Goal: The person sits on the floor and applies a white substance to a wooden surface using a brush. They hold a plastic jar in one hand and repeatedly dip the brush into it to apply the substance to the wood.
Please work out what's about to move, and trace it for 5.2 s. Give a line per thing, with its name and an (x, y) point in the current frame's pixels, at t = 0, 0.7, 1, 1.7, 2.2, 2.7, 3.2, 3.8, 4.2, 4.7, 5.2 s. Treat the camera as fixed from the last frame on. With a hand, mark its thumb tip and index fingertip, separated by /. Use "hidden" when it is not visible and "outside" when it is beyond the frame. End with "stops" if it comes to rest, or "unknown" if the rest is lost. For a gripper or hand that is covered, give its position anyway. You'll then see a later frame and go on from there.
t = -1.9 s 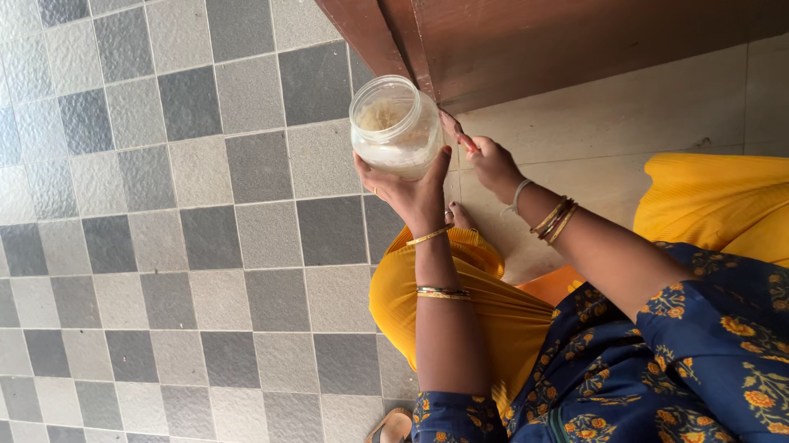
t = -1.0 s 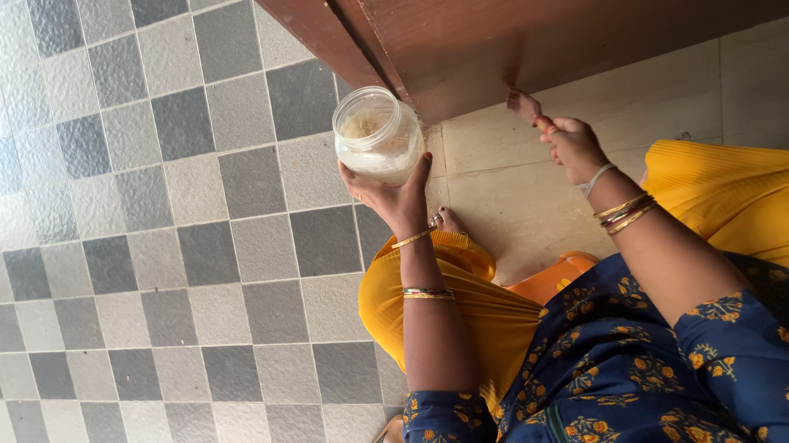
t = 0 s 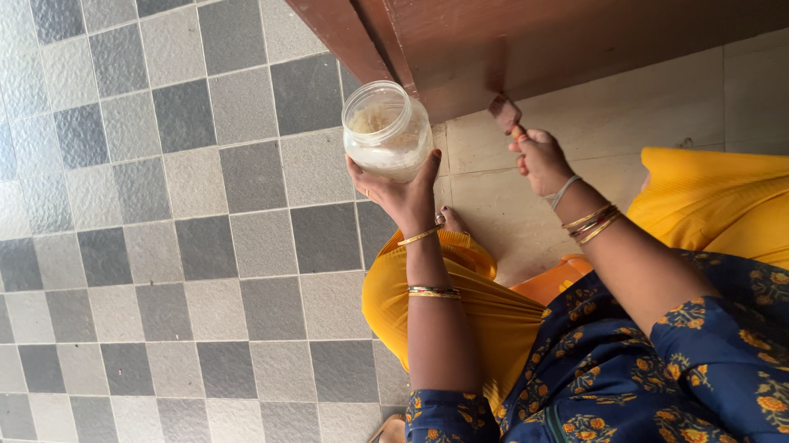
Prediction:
red-handled paintbrush: (512, 124) (454, 141) (456, 139) (549, 122) (576, 111) (507, 125) (449, 141) (498, 127) (552, 118) (565, 114) (489, 131)
right hand: (521, 136)/(513, 137) (461, 154)/(455, 151) (464, 159)/(460, 155) (562, 134)/(552, 133) (581, 122)/(575, 126) (511, 133)/(507, 137) (457, 159)/(452, 154) (512, 141)/(503, 138) (565, 131)/(556, 131) (563, 126)/(563, 130) (491, 145)/(490, 141)

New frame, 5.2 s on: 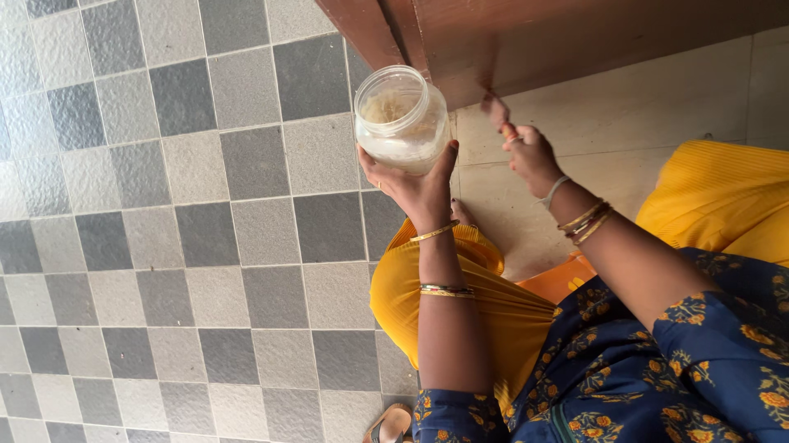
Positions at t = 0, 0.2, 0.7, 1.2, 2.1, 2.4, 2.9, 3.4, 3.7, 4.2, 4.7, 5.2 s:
clear plastic jar: (402, 121) (399, 119) (398, 121) (396, 123) (403, 125) (406, 125) (404, 125) (420, 125) (458, 147) (504, 194) (493, 183) (480, 170)
red-handled paintbrush: (504, 122) (477, 128) (486, 124) (575, 110) (504, 125) (467, 135) (533, 120) (589, 117) (645, 95) (606, 207) (637, 206) (650, 197)
left hand: (453, 144)/(356, 145) (450, 143)/(356, 145) (450, 145)/(354, 146) (447, 148)/(352, 148) (454, 150)/(358, 148) (454, 151)/(360, 146) (454, 151)/(358, 146) (457, 163)/(368, 136) (462, 189)/(411, 131) (485, 229)/(477, 156) (479, 225)/(461, 153) (486, 214)/(440, 145)
right hand: (506, 137)/(505, 133) (482, 147)/(481, 139) (496, 139)/(496, 137) (583, 120)/(577, 117) (515, 136)/(507, 136) (476, 150)/(474, 146) (540, 140)/(536, 131) (600, 133)/(591, 128) (698, 134)/(689, 111) (647, 225)/(628, 204) (689, 229)/(670, 207) (707, 233)/(694, 205)

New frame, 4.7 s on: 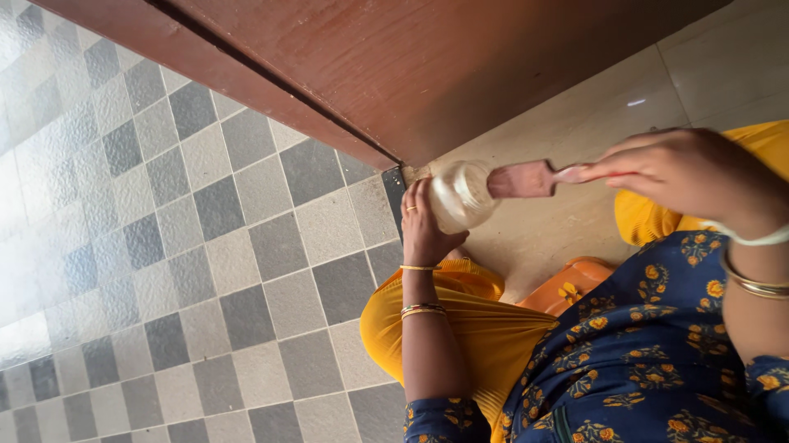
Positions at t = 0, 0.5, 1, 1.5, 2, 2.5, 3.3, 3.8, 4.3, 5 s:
clear plastic jar: (462, 196) (445, 186) (406, 164) (379, 169) stops
red-handled paintbrush: (561, 177) (572, 168) (535, 149) (472, 176) (467, 168) (521, 141) (503, 147) (450, 175) (520, 145) (520, 142)
left hand: (463, 234)/(427, 176) (462, 222)/(406, 173) (441, 193)/(364, 171) (422, 176)/(350, 190) stops
right hand: (608, 184)/(586, 171) (627, 184)/(609, 164) (579, 181)/(565, 156) (497, 193)/(496, 183) (482, 182)/(481, 173) (541, 155)/(538, 147) (504, 159)/(503, 160) (459, 186)/(456, 185) (529, 157)/(526, 152) (528, 150)/(522, 152)

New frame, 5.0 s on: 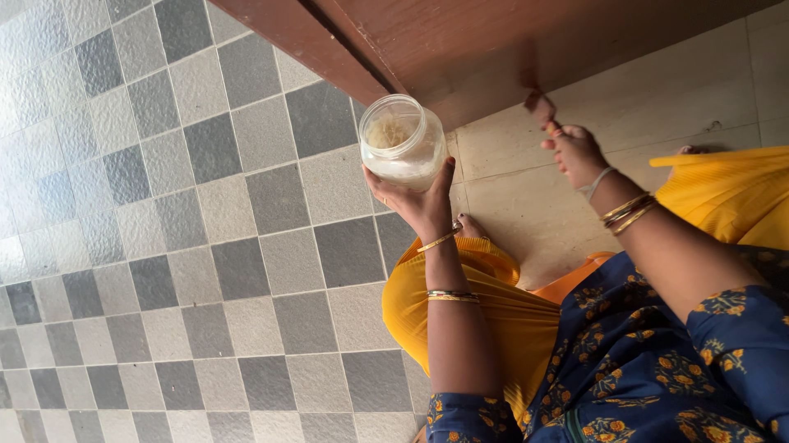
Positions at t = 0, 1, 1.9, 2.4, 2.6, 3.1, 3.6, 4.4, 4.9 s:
red-handled paintbrush: (549, 121) (489, 138) (560, 112) (479, 142) (470, 145) (538, 120) (597, 95) (469, 144) (521, 127)
right hand: (557, 131)/(548, 132) (502, 154)/(497, 152) (569, 125)/(561, 122) (490, 154)/(483, 153) (480, 161)/(476, 154) (550, 131)/(546, 127) (612, 105)/(607, 105) (488, 148)/(478, 153) (544, 128)/(535, 133)

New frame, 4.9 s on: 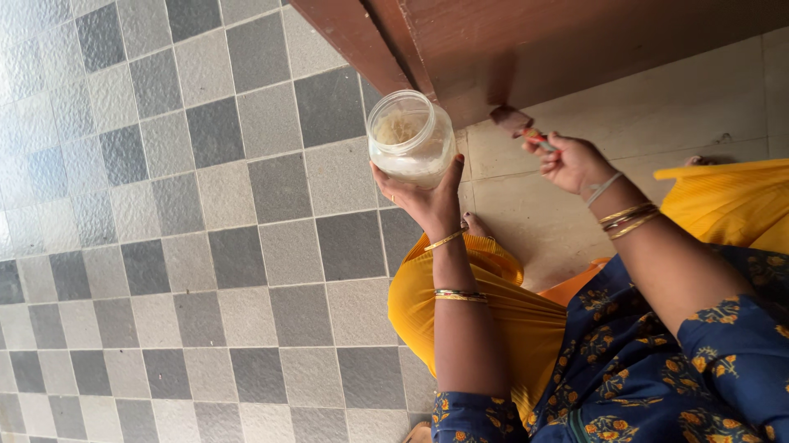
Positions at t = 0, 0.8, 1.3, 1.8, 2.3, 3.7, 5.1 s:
red-handled paintbrush: (528, 130) (589, 107) (486, 137) (479, 139) (557, 120) (483, 136) (572, 113)
right hand: (551, 133)/(541, 137) (604, 108)/(595, 109) (499, 141)/(491, 146) (498, 147)/(492, 144) (575, 127)/(573, 126) (503, 142)/(497, 146) (595, 110)/(583, 116)

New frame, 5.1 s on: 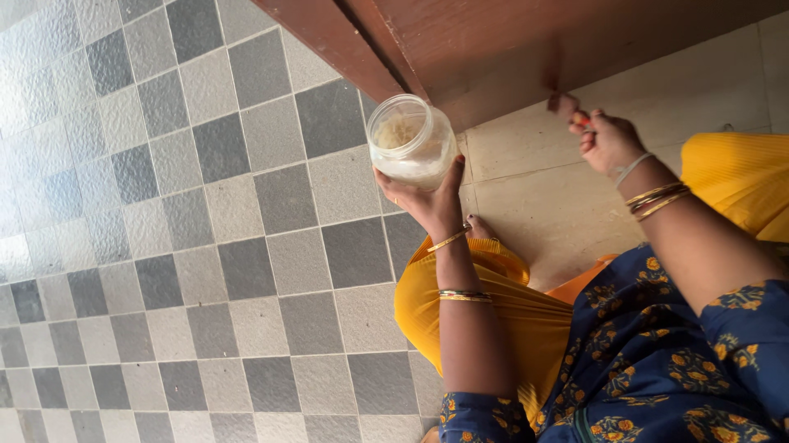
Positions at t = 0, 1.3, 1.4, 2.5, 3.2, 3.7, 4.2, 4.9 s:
clear plastic jar: (412, 143) (411, 140) (411, 141) (412, 138) (408, 139) (408, 138) (411, 140) (511, 165)
red-handled paintbrush: (573, 113) (524, 130) (531, 128) (485, 141) (560, 110) (601, 94) (568, 108) (634, 175)
left hand: (461, 158)/(370, 164) (462, 157)/(372, 162) (462, 157)/(372, 162) (463, 154)/(373, 158) (459, 155)/(370, 163) (457, 154)/(369, 160) (456, 163)/(369, 160) (511, 196)/(469, 145)
right hand: (597, 110)/(585, 116) (547, 123)/(536, 133) (555, 118)/(543, 129) (501, 141)/(490, 146) (585, 111)/(567, 114) (618, 96)/(609, 98) (587, 113)/(576, 115) (723, 189)/(682, 173)

